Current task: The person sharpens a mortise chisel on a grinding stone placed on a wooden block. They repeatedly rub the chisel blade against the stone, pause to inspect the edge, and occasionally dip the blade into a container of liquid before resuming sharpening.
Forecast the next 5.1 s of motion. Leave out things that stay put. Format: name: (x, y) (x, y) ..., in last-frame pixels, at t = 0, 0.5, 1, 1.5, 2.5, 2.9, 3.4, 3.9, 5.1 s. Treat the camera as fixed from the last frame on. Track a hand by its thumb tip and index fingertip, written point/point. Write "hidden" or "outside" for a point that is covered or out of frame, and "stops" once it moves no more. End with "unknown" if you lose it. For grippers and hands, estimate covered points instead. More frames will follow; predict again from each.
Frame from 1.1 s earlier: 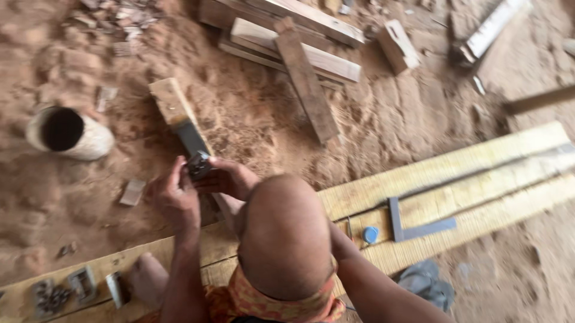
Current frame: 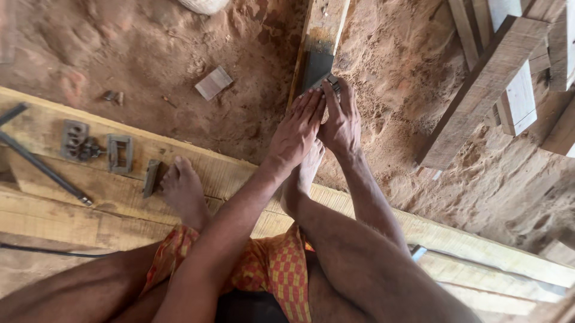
metal chisel blade: (329, 84) (323, 88) (318, 82) (316, 93) (324, 78) (331, 68) (332, 66) (331, 65) (313, 102)
left hand: (314, 120)/(320, 97) (314, 113)/(319, 101) (310, 101)/(320, 89) (304, 123)/(313, 107) (313, 109)/(322, 93) (315, 102)/(321, 92) (320, 102)/(323, 83) (314, 99)/(320, 80) (309, 118)/(308, 102)
right hand: (321, 106)/(328, 79) (325, 107)/(326, 85) (316, 105)/(323, 77) (312, 104)/(315, 90) (311, 97)/(313, 88) (319, 87)/(323, 77) (319, 88)/(323, 76) (318, 78)/(323, 72) (312, 102)/(312, 99)

